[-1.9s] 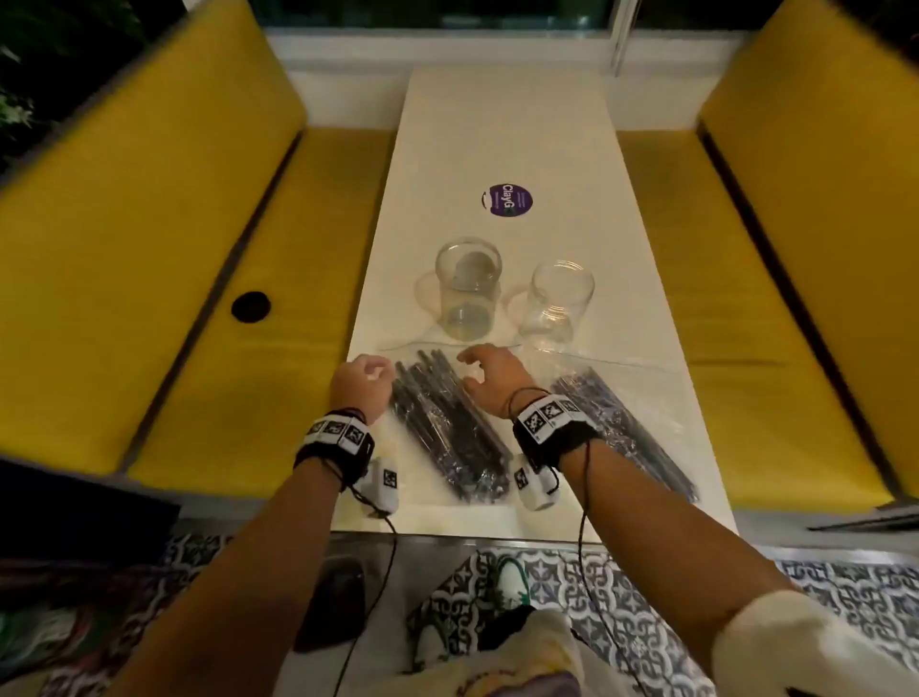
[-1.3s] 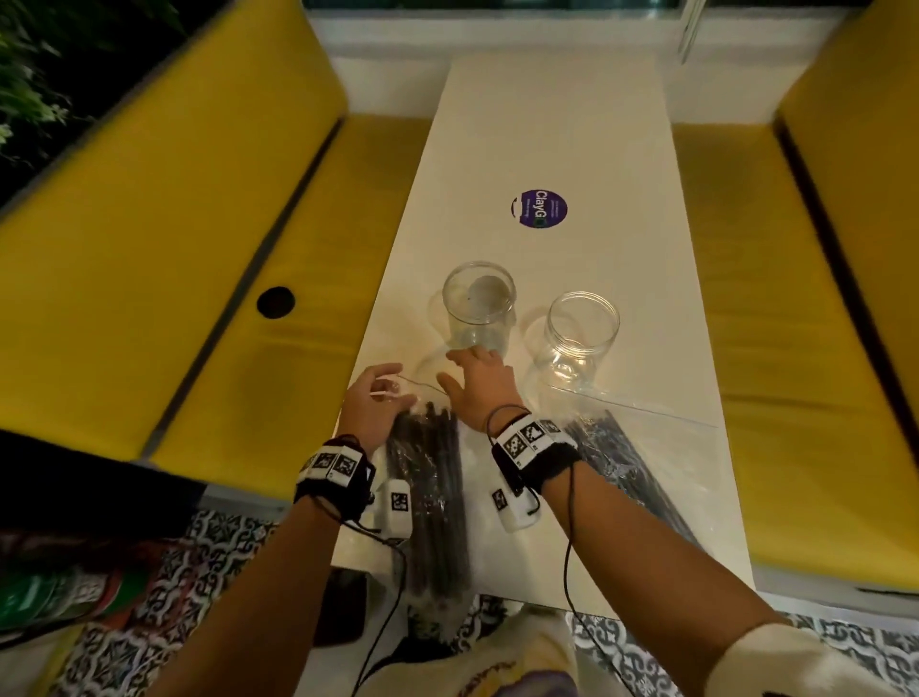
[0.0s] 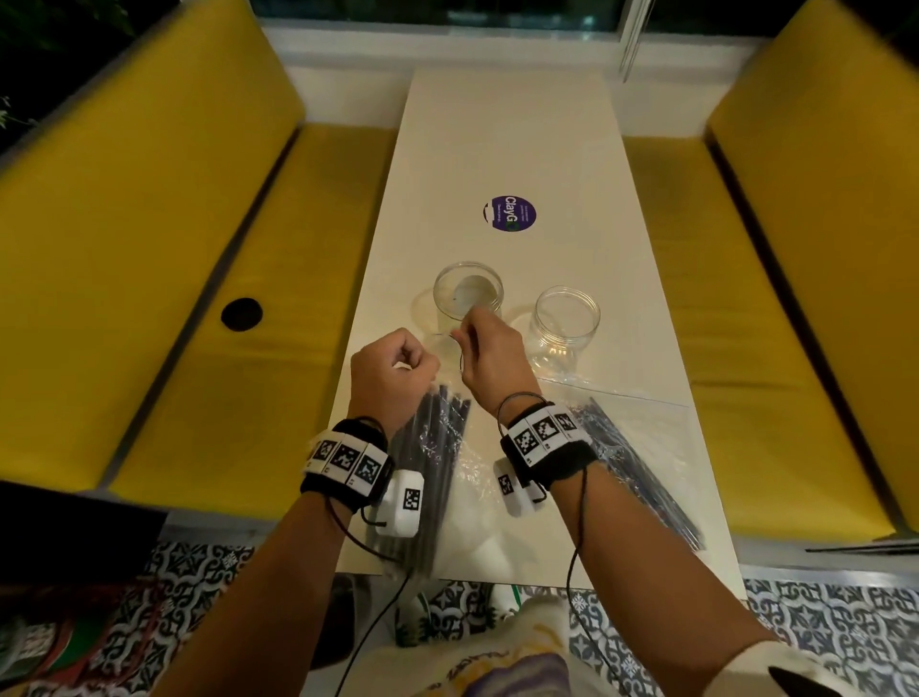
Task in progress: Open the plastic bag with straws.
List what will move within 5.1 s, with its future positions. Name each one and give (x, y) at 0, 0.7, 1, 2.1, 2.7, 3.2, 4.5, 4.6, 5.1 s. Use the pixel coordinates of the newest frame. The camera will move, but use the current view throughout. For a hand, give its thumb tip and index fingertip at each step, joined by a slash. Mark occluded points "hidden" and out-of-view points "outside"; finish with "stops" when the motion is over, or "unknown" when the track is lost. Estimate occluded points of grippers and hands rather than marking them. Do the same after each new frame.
clear plastic zip bag: (448, 467) (459, 445) (457, 449) (462, 438) (462, 431) (463, 440) (442, 446) (437, 446) (456, 437)
bundle of black wrapped straws: (431, 471) (437, 459) (439, 458) (462, 442) (467, 431) (460, 432) (437, 435) (431, 435) (449, 430)
left hand: (425, 356)/(420, 371) (433, 378)/(410, 367) (459, 377)/(420, 351) (413, 349)/(412, 369) (412, 362)/(424, 372) (421, 362)/(444, 374) (440, 368)/(445, 378) (437, 365)/(440, 369) (448, 370)/(450, 372)
right hand: (460, 331)/(468, 342) (501, 344)/(492, 353) (462, 366)/(470, 355) (455, 427)/(473, 341) (499, 394)/(485, 353) (492, 409)/(471, 361) (457, 385)/(460, 391) (453, 390)/(461, 388) (469, 378)/(478, 364)

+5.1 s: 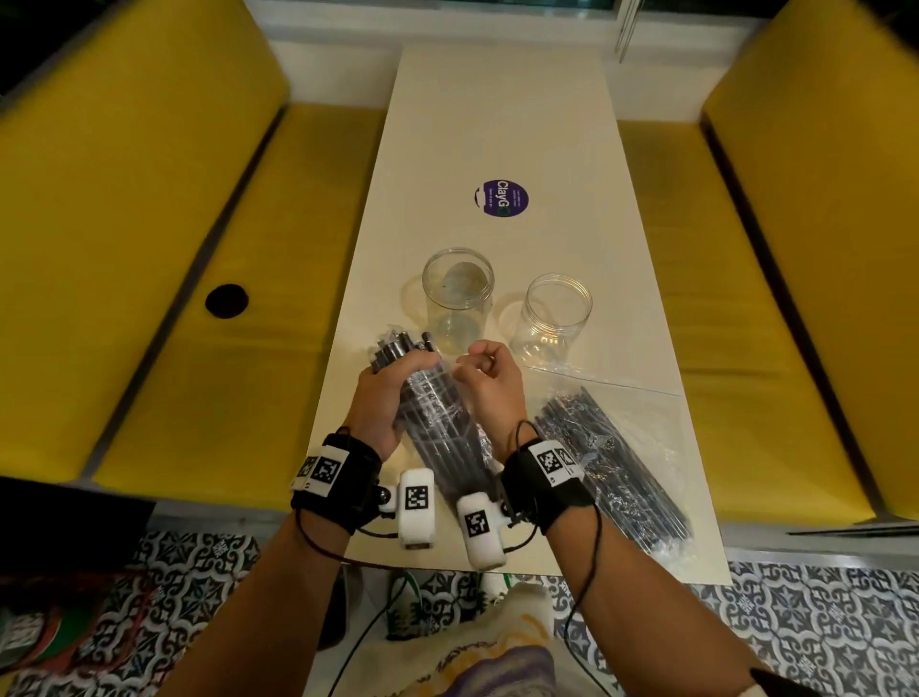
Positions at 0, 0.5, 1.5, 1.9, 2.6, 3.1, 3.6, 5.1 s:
clear plastic zip bag: (445, 428) (452, 431) (411, 381) (426, 369) (526, 271) (535, 232) (527, 229) (457, 235)
bundle of black wrapped straws: (438, 421) (446, 417) (395, 369) (416, 363) (512, 273) (525, 247) (518, 243) (461, 259)
left hand: (437, 360)/(439, 362) (433, 350)/(453, 354) (355, 325)/(362, 325) (371, 337)/(382, 344) (374, 315)/(392, 328) (500, 309)/(433, 245) (494, 312)/(444, 251) (478, 317)/(425, 274)
right hand: (458, 368)/(468, 354) (461, 365)/(451, 365) (488, 344)/(464, 342) (476, 329)/(517, 326) (585, 239)/(603, 233) (591, 193)/(604, 181) (584, 162)/(583, 160) (448, 247)/(482, 179)

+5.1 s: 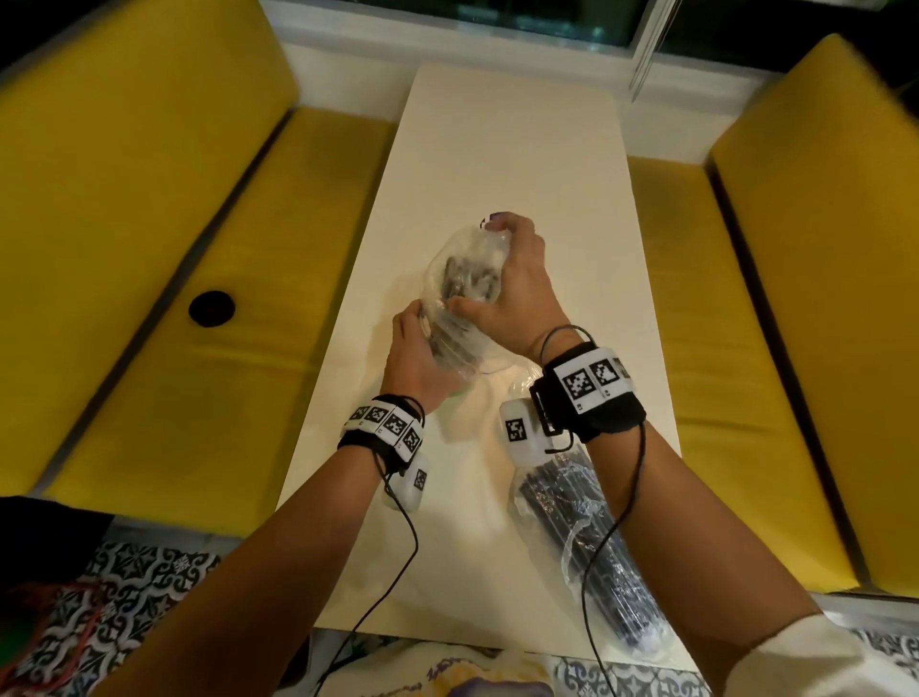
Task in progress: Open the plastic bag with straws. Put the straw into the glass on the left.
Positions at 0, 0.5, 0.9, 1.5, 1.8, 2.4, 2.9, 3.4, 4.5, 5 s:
clear plastic zip bag: (462, 287) (464, 272) (466, 339) (389, 486) (400, 497) (419, 458) stops
bundle of black wrapped straws: (462, 302) (447, 316) stops
clear plastic zip bag: (586, 543) (586, 543) (586, 543) (586, 543) (586, 543) (597, 535) (620, 570) (556, 605) (567, 585) (589, 545)
bundle of black wrapped straws: (589, 546) (589, 546) (589, 546) (589, 546) (589, 546) (589, 541) (601, 574) (541, 596) (548, 587) (571, 548)
left hand: (476, 366)/(423, 313) (462, 360)/(405, 309) (371, 320)/(364, 305) (402, 440)/(383, 432) (409, 443)/(386, 416) (548, 445)/(532, 416) (574, 416)/(553, 434) (581, 437)/(583, 460) (573, 459)/(559, 482) (559, 437)/(552, 452)
right hand: (452, 299)/(493, 229) (488, 262)/(507, 224) (516, 298)/(526, 265) (411, 501)/(412, 471) (438, 490)/(432, 473) (593, 438)/(587, 416) (608, 434)/(608, 438) (598, 449)/(593, 469) (606, 466)/(606, 487) (597, 477)/(605, 472)

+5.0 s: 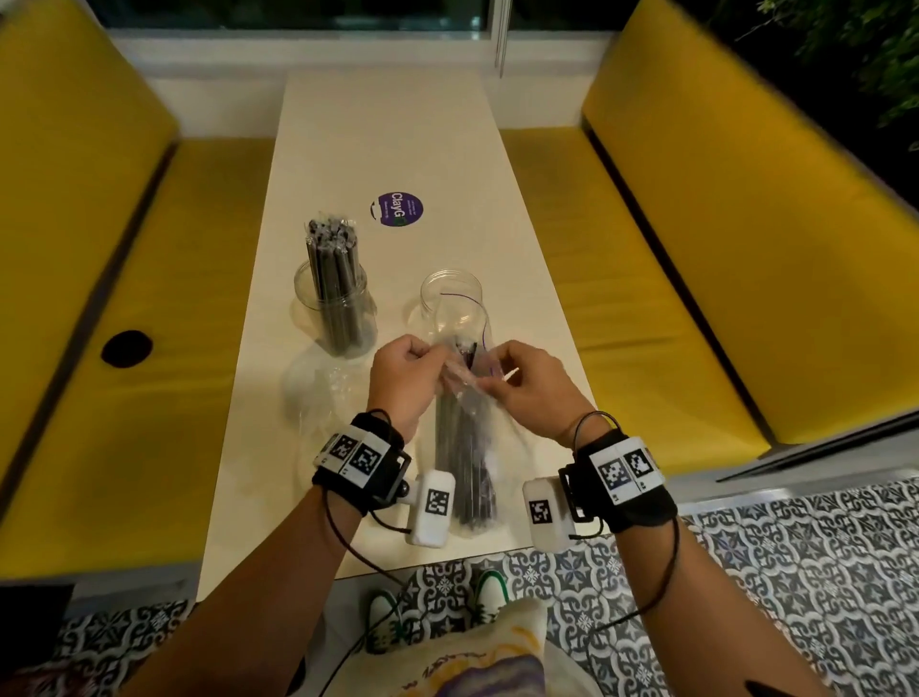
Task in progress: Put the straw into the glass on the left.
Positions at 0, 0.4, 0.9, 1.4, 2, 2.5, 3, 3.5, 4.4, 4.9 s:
clear plastic zip bag: (471, 424) (483, 417) (475, 401) (472, 404) (477, 405) (473, 420) (459, 419) (451, 422) (428, 354) (420, 341)
bundle of black wrapped straws: (467, 438) (475, 429) (477, 405) (481, 409) (477, 391) (470, 406) (452, 405) (444, 409) (412, 342) (400, 333)
left hand: (444, 353)/(438, 366) (451, 329)/(441, 328) (413, 328)/(425, 343) (429, 343)/(431, 357) (459, 345)/(456, 357) (487, 340)/(467, 339) (465, 345)/(457, 342) (449, 339)/(443, 335) (390, 281)/(381, 278) (369, 279)/(377, 278)
right hand: (480, 377)/(487, 372) (532, 364)/(514, 350) (501, 342)/(522, 317) (454, 397)/(507, 323) (519, 352)/(511, 330) (507, 334)/(471, 354) (468, 366)/(468, 356) (468, 343)/(471, 320) (498, 348)/(476, 352) (468, 345)/(500, 327)

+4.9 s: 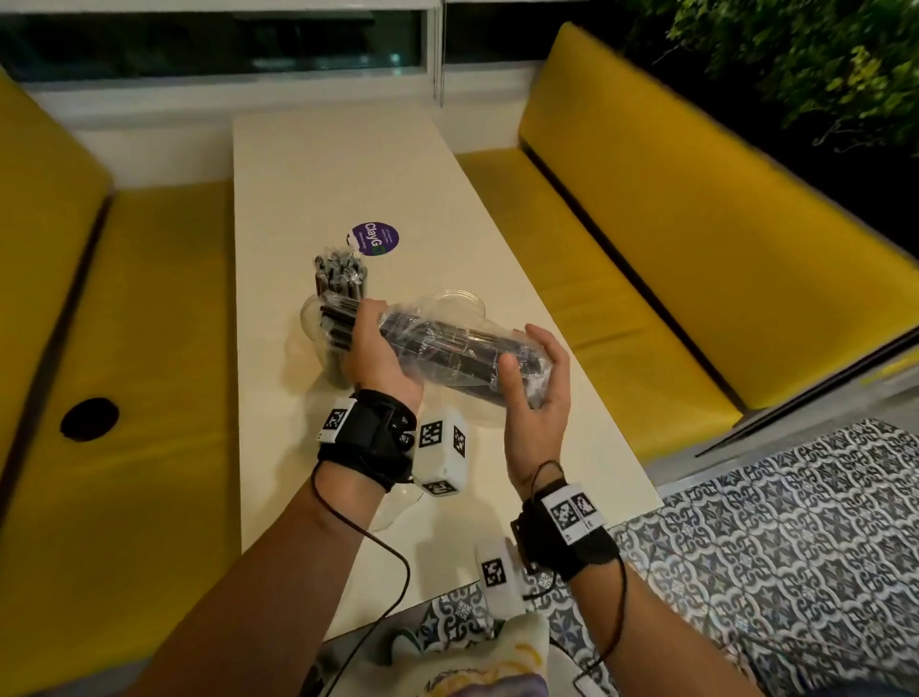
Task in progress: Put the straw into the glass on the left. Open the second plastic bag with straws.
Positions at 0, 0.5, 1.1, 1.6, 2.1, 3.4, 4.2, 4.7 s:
clear plastic zip bag: (457, 356) (494, 333) (528, 255) (507, 255) (474, 250) (466, 278) (470, 447) (496, 426)
bundle of black wrapped straws: (435, 352) (479, 335) (523, 259) (507, 258) (476, 260) (458, 292) stops
left hand: (395, 304)/(397, 303) (445, 309)/(455, 317) (496, 327)/(407, 296) (485, 330)/(448, 297) (493, 323)/(413, 290) (377, 309)/(379, 301) (418, 426)/(419, 408) (437, 334)/(410, 313)
right hand: (511, 353)/(531, 333) (545, 303)/(557, 297) (574, 220)/(583, 207) (528, 196)/(524, 193) (457, 202)/(458, 192) (493, 255)/(489, 231) (456, 436)/(450, 417) (490, 296)/(485, 278)

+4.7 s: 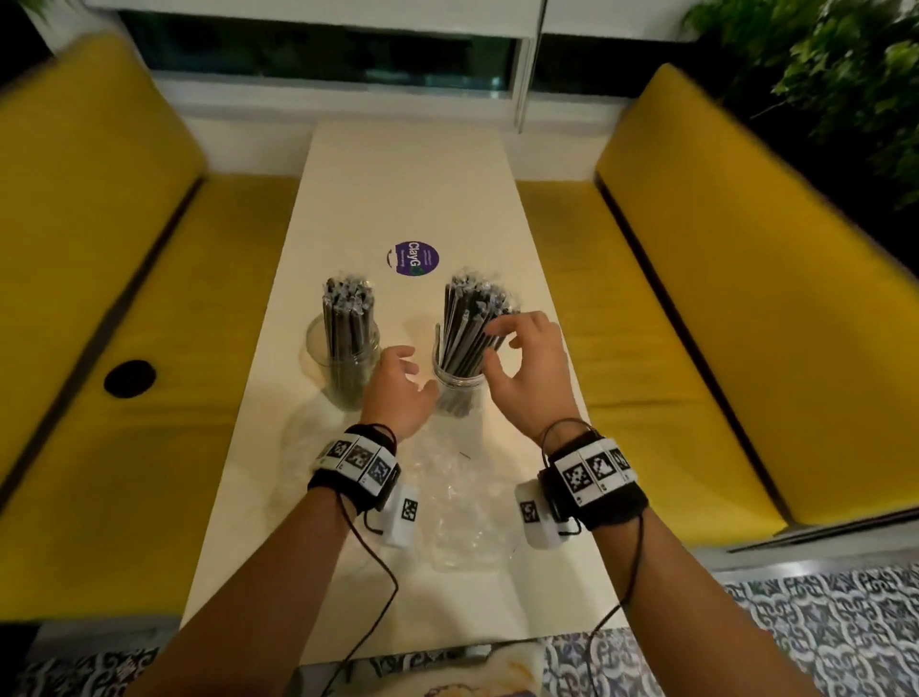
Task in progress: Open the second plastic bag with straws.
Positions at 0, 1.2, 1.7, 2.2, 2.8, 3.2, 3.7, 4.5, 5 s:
bundle of black wrapped straws: (468, 333) (443, 326) (441, 325) (446, 332) (444, 329) (445, 331) (440, 338) (455, 333) (456, 341)
left hand: (433, 380)/(412, 352) (466, 390)/(445, 354) (470, 392)/(436, 347) (477, 395)/(446, 362) (472, 396)/(432, 345) stops
right hand: (487, 357)/(486, 337) (419, 341)/(435, 302) (429, 308)/(451, 260) (466, 289)/(474, 276) (453, 309)/(451, 300) (464, 289)/(460, 281) (404, 320)/(415, 288) (460, 317)/(467, 282) (450, 295)/(456, 282)

